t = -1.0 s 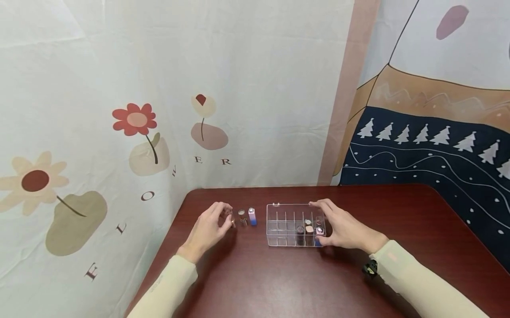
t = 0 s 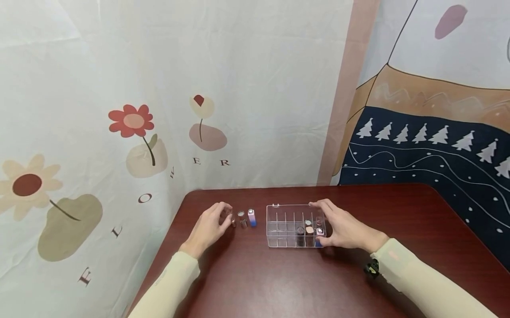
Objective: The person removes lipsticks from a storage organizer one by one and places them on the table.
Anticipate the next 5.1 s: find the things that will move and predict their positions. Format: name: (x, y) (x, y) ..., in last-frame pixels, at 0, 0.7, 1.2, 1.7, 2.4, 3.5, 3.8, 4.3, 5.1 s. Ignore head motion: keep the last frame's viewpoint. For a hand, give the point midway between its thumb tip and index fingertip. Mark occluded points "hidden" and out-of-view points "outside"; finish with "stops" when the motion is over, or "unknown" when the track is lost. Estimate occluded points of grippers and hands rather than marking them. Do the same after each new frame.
black lipstick: (300, 236) (300, 236) (300, 236) (300, 236) (300, 236) (300, 236) (300, 231) (299, 231) (295, 226)
left hand: (223, 214) (226, 212) (252, 215) (277, 223) (292, 230) (294, 232) (295, 231) (293, 226) (289, 221)

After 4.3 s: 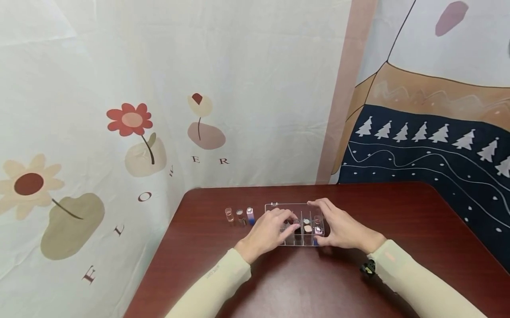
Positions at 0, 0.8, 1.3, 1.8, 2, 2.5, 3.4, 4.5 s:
black lipstick: (297, 230) (293, 225) (289, 219) (283, 217) (280, 218) (273, 218) (256, 217) (234, 215)
left hand: (291, 224) (287, 220) (281, 216) (276, 213) (273, 212) (266, 211) (247, 209) (223, 207)

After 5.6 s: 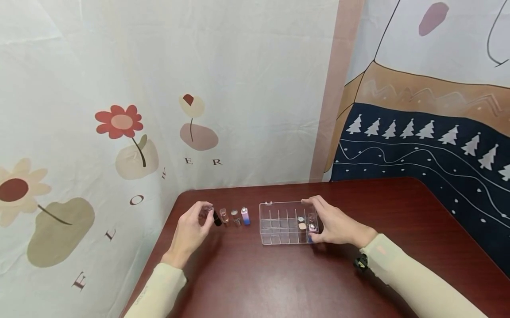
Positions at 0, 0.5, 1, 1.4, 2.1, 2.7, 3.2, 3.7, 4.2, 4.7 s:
left hand: (204, 210) (202, 213) (203, 213) (204, 213) (204, 212) (207, 207) (225, 207) (247, 211) (266, 215) (283, 221)

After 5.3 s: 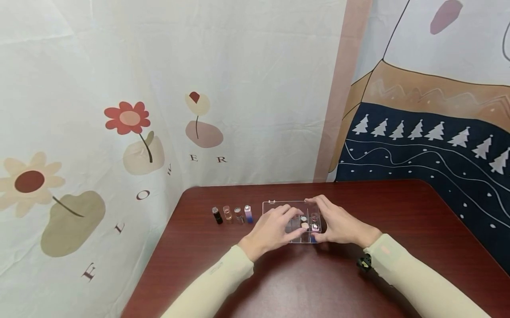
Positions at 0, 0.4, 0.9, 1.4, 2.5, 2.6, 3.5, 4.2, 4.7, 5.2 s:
brown lipstick with peach top: (305, 230) (305, 230) (305, 230) (305, 229) (305, 228) (304, 227) (302, 222) (287, 219) (279, 216) (270, 215)
left hand: (297, 223) (298, 225) (299, 226) (299, 228) (298, 226) (298, 225) (293, 219) (279, 216) (270, 213) (261, 210)

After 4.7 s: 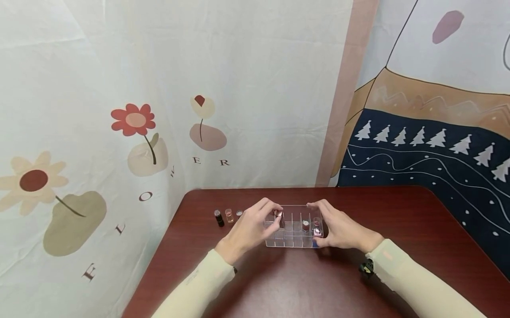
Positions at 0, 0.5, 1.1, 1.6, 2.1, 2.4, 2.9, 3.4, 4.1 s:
brown lipstick with peach top: (281, 219) (273, 218) (263, 218) (253, 219) (250, 222) (250, 224) (249, 228) stops
left hand: (272, 216) (264, 213) (254, 213) (243, 214) (242, 217) (241, 220) (240, 223) stops

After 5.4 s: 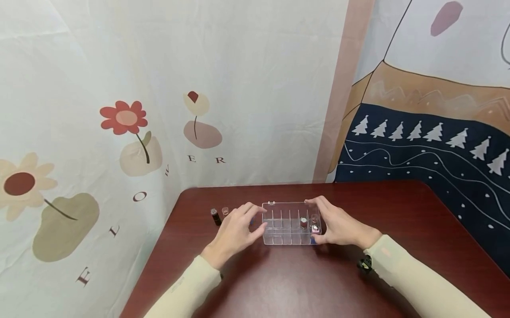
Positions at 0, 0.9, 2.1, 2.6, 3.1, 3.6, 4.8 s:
left hand: (258, 219) (279, 217) (297, 219) (298, 222) (298, 223) (298, 223) (293, 216)

